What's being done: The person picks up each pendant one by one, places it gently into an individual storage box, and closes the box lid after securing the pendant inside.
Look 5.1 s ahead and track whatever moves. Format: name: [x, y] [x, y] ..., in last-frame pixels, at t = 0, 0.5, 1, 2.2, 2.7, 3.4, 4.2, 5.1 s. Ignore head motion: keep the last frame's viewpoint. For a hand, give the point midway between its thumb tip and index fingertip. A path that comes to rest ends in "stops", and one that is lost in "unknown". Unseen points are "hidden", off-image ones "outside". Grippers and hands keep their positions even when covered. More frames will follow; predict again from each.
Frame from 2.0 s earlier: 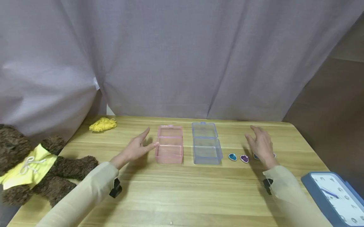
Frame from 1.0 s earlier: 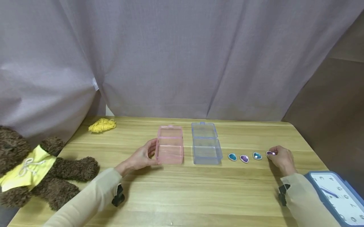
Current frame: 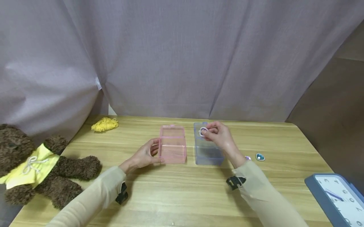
purple heart pendant: [204, 132] [167, 148] [164, 154] [165, 158] stops
purple heart pendant: [248, 158] [248, 158] [248, 158] [248, 158] [248, 158] [247, 160] [237, 142] [166, 145]
right hand: [210, 130] [175, 146] [171, 152] [172, 151] [205, 130] [252, 158] [241, 140] [174, 144]

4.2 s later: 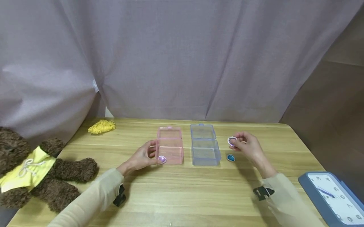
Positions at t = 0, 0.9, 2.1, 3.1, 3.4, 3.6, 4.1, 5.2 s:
purple heart pendant: [233, 142] [163, 146] [161, 150] stops
left hand: [167, 150] [167, 151] [167, 151] [170, 144] [198, 150] [203, 150] stops
right hand: [236, 140] [171, 145] [169, 149] [222, 132] [246, 138] [253, 142] [257, 147] [262, 156]

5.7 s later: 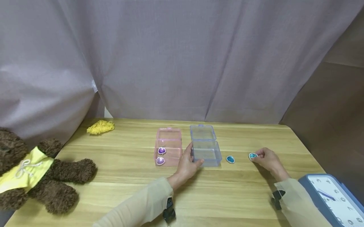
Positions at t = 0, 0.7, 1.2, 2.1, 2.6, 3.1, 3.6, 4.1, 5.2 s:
blue heart pendant: [253, 156] [206, 148] [197, 157] stops
blue heart pendant: [230, 160] [230, 160] [230, 160] [230, 160] [230, 160] [232, 157] [209, 141] [197, 150] [198, 152]
right hand: [260, 157] [212, 146] [204, 155] [207, 152] [238, 155] [237, 155] [216, 141] [204, 149] [208, 148]

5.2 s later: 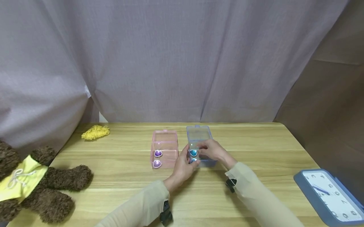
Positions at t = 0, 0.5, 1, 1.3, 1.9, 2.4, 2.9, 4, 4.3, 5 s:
left hand: [200, 152] [200, 152] [199, 152] [200, 153] [197, 149] [199, 149] [199, 148] [160, 154] stops
right hand: [204, 148] [218, 132] [221, 133] [221, 146] [221, 150] [222, 150] [222, 150] [184, 130] [185, 132] [184, 128]

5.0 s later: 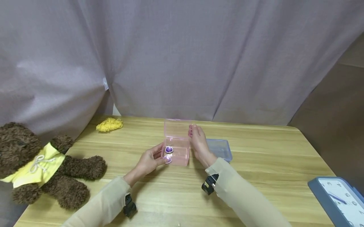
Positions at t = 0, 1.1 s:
right hand: [197, 126] [193, 148]

